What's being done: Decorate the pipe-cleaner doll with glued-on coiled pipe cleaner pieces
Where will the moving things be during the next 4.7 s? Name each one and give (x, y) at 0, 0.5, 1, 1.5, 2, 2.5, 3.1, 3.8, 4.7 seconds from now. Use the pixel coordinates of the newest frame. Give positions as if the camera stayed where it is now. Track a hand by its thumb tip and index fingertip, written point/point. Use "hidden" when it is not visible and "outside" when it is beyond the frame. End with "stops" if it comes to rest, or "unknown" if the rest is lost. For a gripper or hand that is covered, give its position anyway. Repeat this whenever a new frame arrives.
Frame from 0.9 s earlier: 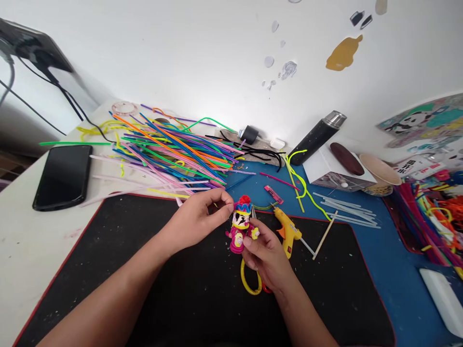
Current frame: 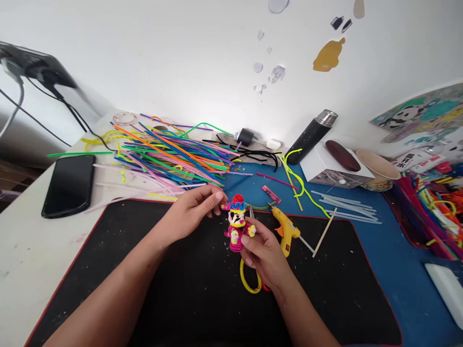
left hand: (227, 194)/(226, 206) (231, 206)/(227, 211) (230, 207)/(224, 212) (227, 208)/(223, 214) (227, 208)/(225, 214) (228, 201)/(221, 214) (224, 193)/(219, 209) (227, 204)/(223, 211) (229, 203)/(223, 208)

